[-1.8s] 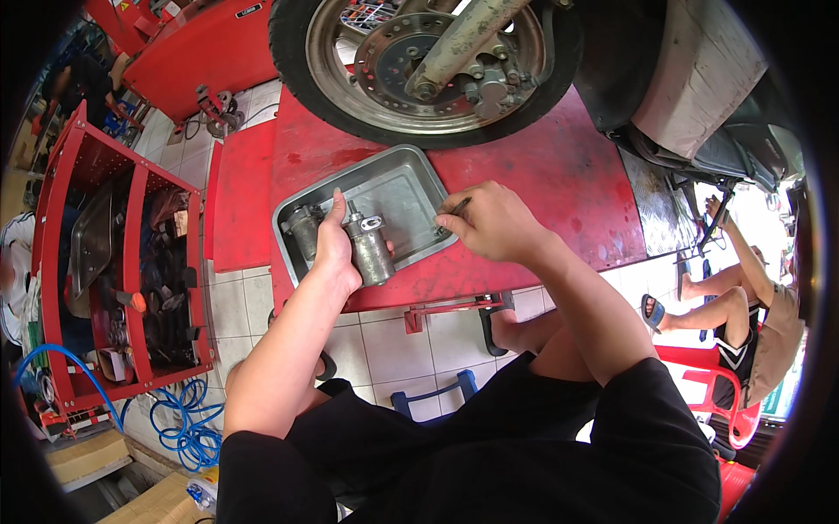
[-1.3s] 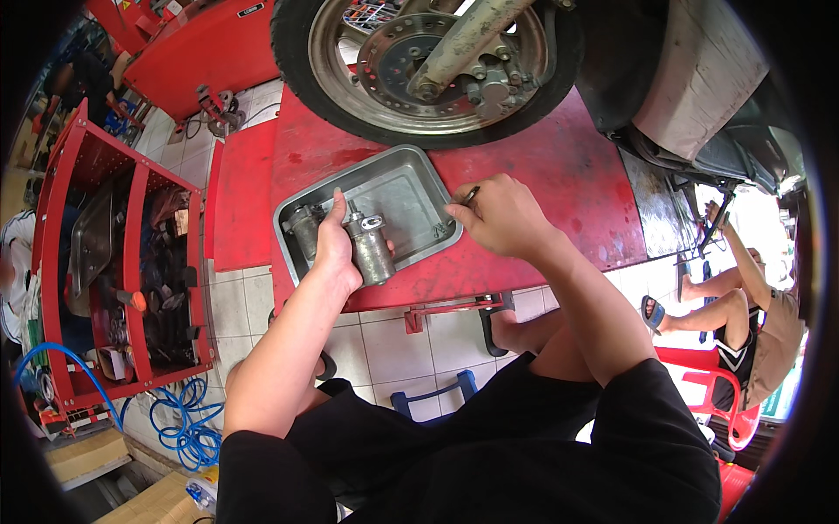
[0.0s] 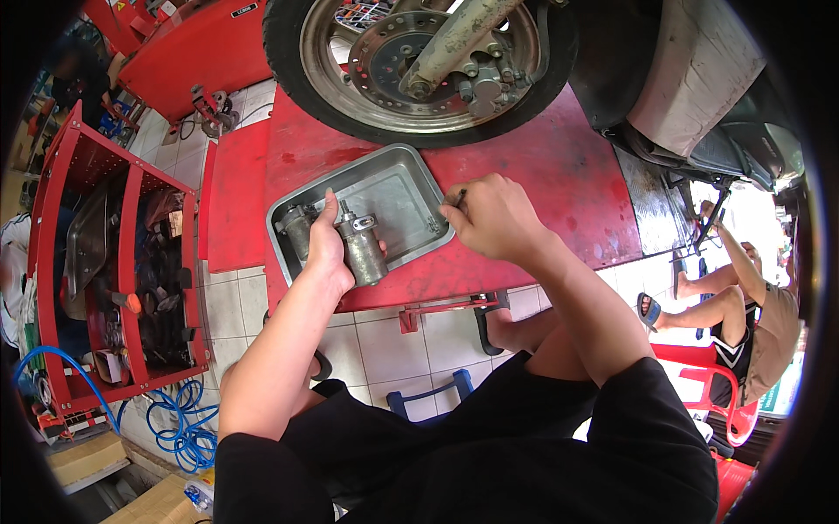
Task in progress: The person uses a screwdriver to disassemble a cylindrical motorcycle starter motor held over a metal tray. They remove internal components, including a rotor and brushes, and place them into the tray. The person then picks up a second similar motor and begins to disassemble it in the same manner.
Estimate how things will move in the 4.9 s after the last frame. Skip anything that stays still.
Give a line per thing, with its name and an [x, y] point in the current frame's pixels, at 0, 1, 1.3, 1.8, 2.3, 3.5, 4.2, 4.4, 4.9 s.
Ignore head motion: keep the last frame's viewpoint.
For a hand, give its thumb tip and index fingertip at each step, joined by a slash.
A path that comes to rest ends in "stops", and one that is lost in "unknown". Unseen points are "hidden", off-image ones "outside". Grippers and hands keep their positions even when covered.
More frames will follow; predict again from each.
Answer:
long black screwdriver bit: [460, 198] [450, 205] [447, 209] [463, 204] [426, 203] [347, 236] [372, 231] [387, 215] [379, 223]
silver starter motor housing: [363, 253] [362, 253] [361, 253] [368, 246] [318, 248] [369, 299] [407, 288] [412, 276] [392, 274]
cast metal motor end cap: [355, 224] [354, 223] [353, 223] [359, 219] [298, 220] [377, 280] [414, 273] [419, 261] [409, 263]
left hand: [329, 191]/[367, 214] [326, 190]/[365, 215] [324, 190]/[363, 215] [328, 187]/[371, 207] [256, 191]/[319, 206] [336, 241]/[396, 261] [367, 275]/[420, 228] [428, 322]/[429, 251] [396, 296]/[389, 247]
right hand: [452, 211]/[456, 212] [444, 214]/[445, 214] [441, 217]/[443, 214] [452, 212]/[456, 212] [437, 210]/[410, 206] [377, 319]/[388, 254] [418, 312]/[408, 254] [423, 297]/[413, 237] [402, 301]/[409, 238]

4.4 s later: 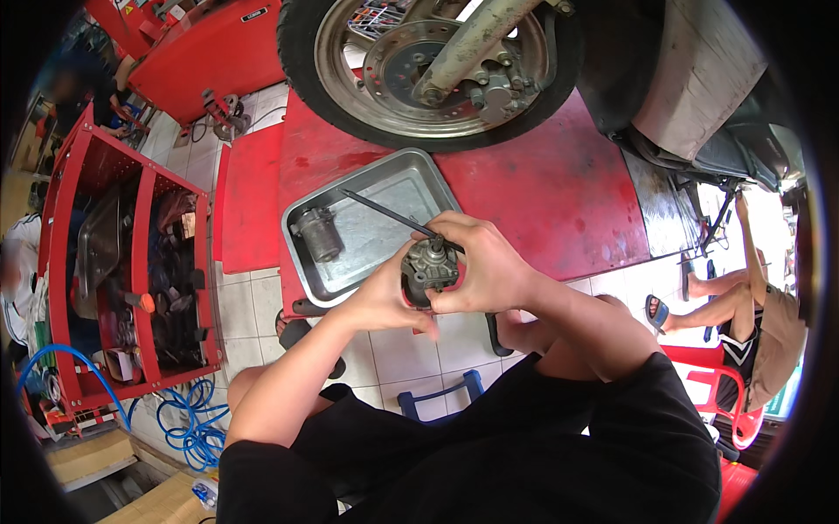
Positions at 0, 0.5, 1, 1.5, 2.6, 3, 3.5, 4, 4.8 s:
long black screwdriver bit: [401, 219] [393, 226] [462, 137] [392, 196] [397, 199] [391, 196] [418, 183] [402, 233] [606, 106]
silver starter motor housing: [425, 278] [406, 275] [346, 246] [338, 244] [338, 247] [336, 244] [353, 251] [391, 247] [322, 236]
cast metal motor end cap: [431, 263] [422, 264] [444, 182] [418, 208] [422, 214] [415, 206] [417, 199] stops
copper-wound motor rotor: hidden hidden [359, 236] [345, 235] [344, 236] [339, 231] [360, 246] [402, 241] [614, 108]
left hand: [441, 322]/[441, 253] [409, 297]/[402, 250] [356, 265]/[344, 223] [343, 264]/[326, 224] [351, 262]/[330, 226] [359, 256]/[336, 223] [352, 268]/[344, 221] [395, 265]/[386, 218] [338, 252]/[324, 227]
right hand: [436, 298]/[426, 239] [416, 302]/[422, 240] [440, 223]/[445, 163] [427, 223]/[409, 187] [436, 234]/[423, 200] [424, 224]/[417, 188] [400, 206]/[426, 215] [403, 228]/[427, 243] [641, 129]/[633, 168]

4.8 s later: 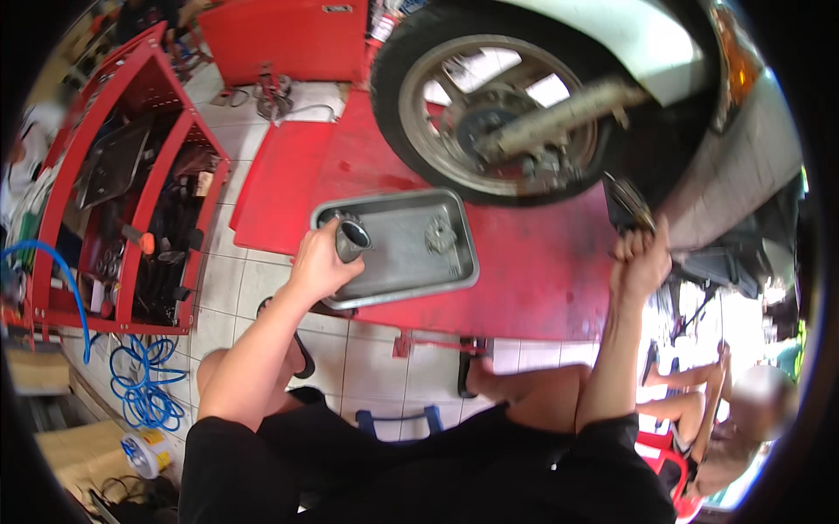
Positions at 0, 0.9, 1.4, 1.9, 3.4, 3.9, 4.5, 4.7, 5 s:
long black screwdriver bit: [627, 200] [449, 249] [445, 232] [444, 232] [520, 232] [526, 248] [447, 224] [428, 235] [422, 242]
silver starter motor housing: [350, 241] [332, 231] [346, 241] [347, 241] [426, 210] stops
copper-wound motor rotor: [634, 206] [428, 270] [428, 255] stops
left hand: [361, 260]/[354, 233] [359, 241]/[349, 221] [364, 253]/[354, 233] [364, 254]/[355, 232] [403, 212]/[389, 192] [404, 195]/[384, 185] [349, 239]/[319, 233] [355, 235]/[320, 221] [356, 242]/[325, 217]
right hand: [649, 225]/[634, 256] [451, 243]/[457, 268] [451, 247]/[472, 256] [455, 249]/[474, 250] [531, 266]/[529, 259] [524, 261]/[525, 256] [475, 253]/[476, 248] [456, 257]/[460, 252] [453, 263]/[458, 259]

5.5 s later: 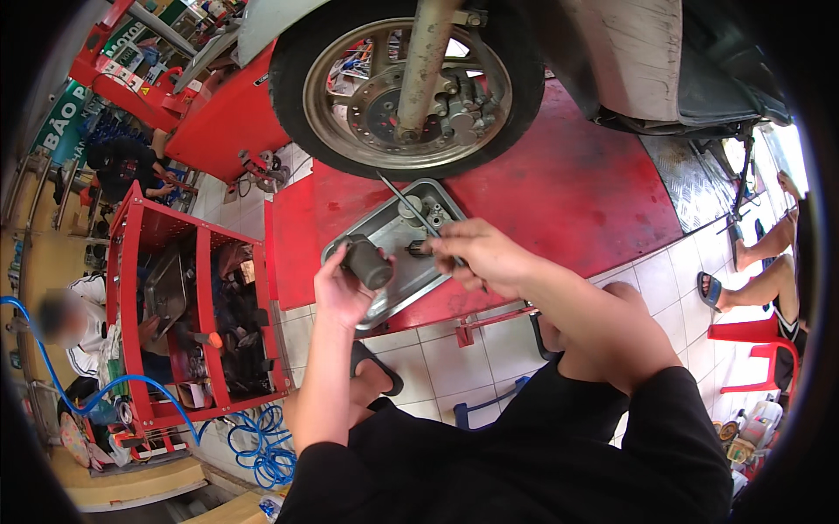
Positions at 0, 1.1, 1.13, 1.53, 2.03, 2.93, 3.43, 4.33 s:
long black screwdriver bit: [421, 219] [391, 301] [392, 301] [392, 304] [396, 298] [409, 323] [406, 331] [416, 333]
dark grimy starter motor: [364, 262] [321, 295] [321, 295] [321, 293] [312, 297] [333, 297] [336, 298] [342, 299]
left hand: [339, 241]/[365, 242] [330, 250]/[360, 262] [331, 250]/[361, 262] [330, 251]/[361, 258] [335, 249]/[345, 261] [352, 249]/[370, 265] [356, 252]/[372, 264] [362, 254]/[378, 265]
right hand: [434, 244]/[426, 255] [419, 313]/[417, 341] [419, 312]/[417, 340] [416, 314]/[415, 341] [420, 319]/[421, 323] [411, 351]/[409, 343] [406, 349]/[400, 340] [414, 343]/[407, 333]

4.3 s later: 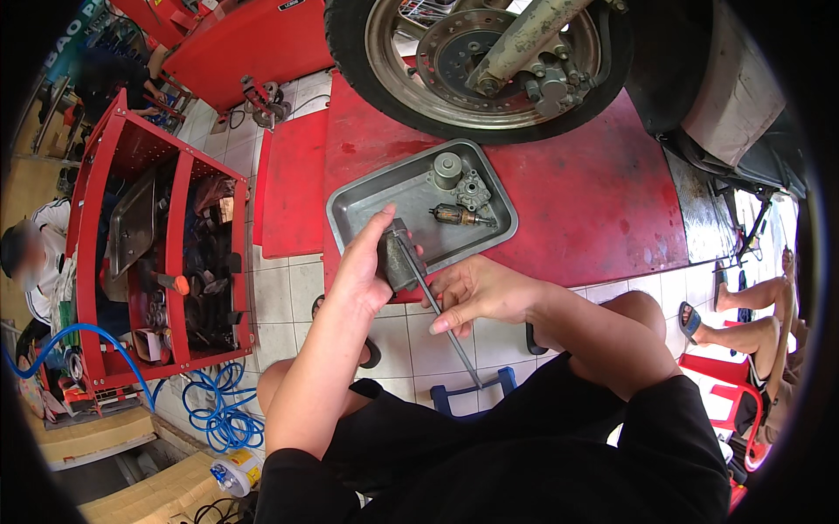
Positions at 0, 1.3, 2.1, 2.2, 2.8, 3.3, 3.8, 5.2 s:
long black screwdriver bit: [437, 309] [434, 314] [411, 314] [407, 314] [402, 293] [399, 272] [405, 261] [419, 285]
dark grimy starter motor: [397, 257] [399, 262] [370, 271] [363, 273] [354, 275] [360, 267] [353, 251] [365, 264]
left hand: [388, 205]/[398, 223] [397, 213]/[397, 232] [364, 225]/[364, 240] [355, 227]/[355, 242] [339, 230]/[341, 242] [343, 221]/[348, 230] [370, 227]/[352, 226] [333, 217]/[354, 234]
right hand: [436, 321]/[423, 306] [430, 321]/[421, 319] [404, 334]/[406, 320] [397, 333]/[402, 318] [385, 295]/[393, 301] [403, 281]/[409, 288] [419, 269]/[428, 273] [415, 283]/[414, 294]

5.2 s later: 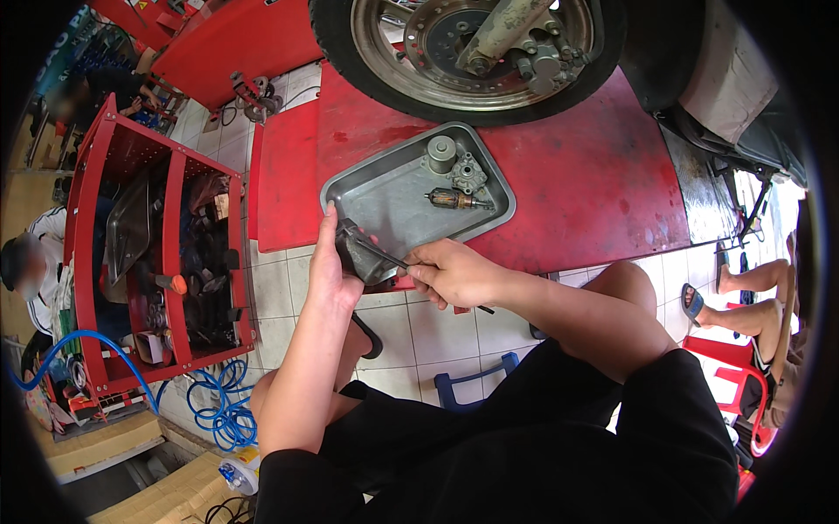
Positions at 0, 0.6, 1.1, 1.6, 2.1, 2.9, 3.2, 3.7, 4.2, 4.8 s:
long black screwdriver bit: [417, 271] [421, 289] [425, 287] [438, 272] [447, 240] [432, 244] [412, 220] [485, 220] [456, 253] [425, 253]
dark grimy starter motor: [362, 253] [365, 255] [336, 256] [329, 255] [329, 255] [332, 253] [336, 250] [348, 220] [407, 211] [381, 222]
left hand: [327, 206]/[349, 222] [348, 208]/[355, 222] [319, 214]/[327, 226] [306, 213]/[315, 229] [308, 213]/[316, 228] [305, 211]/[319, 226] [297, 208]/[328, 222] [285, 192]/[347, 179] [361, 177]/[396, 183] [329, 177]/[383, 178]
right hand: [413, 270]/[413, 280] [412, 306]/[419, 282] [413, 297]/[420, 282] [417, 268]/[422, 264] [451, 253]/[446, 248] [436, 257]/[428, 250] [432, 228]/[419, 216] [482, 242]/[465, 254] [490, 275]/[477, 284] [467, 270]/[454, 292]

